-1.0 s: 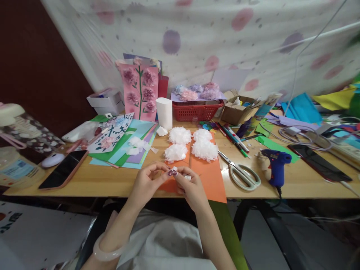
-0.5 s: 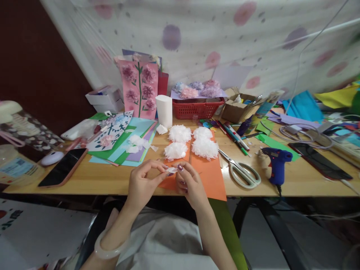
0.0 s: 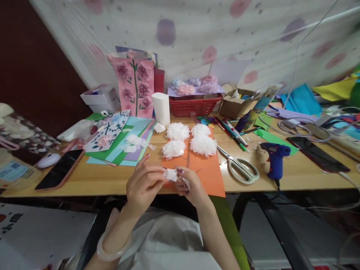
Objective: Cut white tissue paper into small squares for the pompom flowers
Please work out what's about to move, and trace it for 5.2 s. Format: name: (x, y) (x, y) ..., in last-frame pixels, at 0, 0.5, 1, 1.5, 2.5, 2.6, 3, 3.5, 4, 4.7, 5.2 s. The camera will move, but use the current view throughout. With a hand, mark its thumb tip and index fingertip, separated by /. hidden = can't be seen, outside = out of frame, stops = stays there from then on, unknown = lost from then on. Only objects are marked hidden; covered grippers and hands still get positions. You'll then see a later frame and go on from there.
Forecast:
small white tissue piece: (172, 175) (168, 172) (169, 171) (166, 170) (167, 168) (167, 169) (168, 169) (165, 168) (164, 166) (169, 172) (181, 154)
left hand: (166, 174)/(166, 180) (164, 175)/(162, 177) (162, 172)/(167, 171) (159, 166)/(160, 167) (159, 171)/(170, 167) (159, 172)/(169, 167) (162, 173)/(171, 167) (160, 166)/(159, 163) (160, 165)/(157, 163) (168, 173)/(166, 167) (147, 145)/(148, 140)
right hand: (175, 170)/(181, 181) (173, 173)/(176, 177) (170, 171)/(168, 173) (168, 172)/(168, 174) (172, 167)/(168, 172) (170, 169)/(168, 172) (170, 169)/(167, 173) (169, 170)/(168, 174) (169, 169)/(169, 171) (172, 166)/(172, 169) (181, 159)/(183, 162)

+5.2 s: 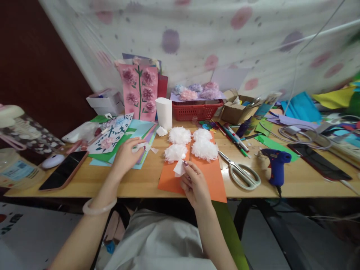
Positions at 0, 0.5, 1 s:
thin white tissue square: (179, 169) (174, 165) (171, 196)
left hand: (150, 148)/(150, 144) (175, 172)/(176, 173) (176, 173)/(175, 169)
right hand: (183, 163)/(185, 166) (189, 160)/(193, 170) (189, 160)/(193, 170)

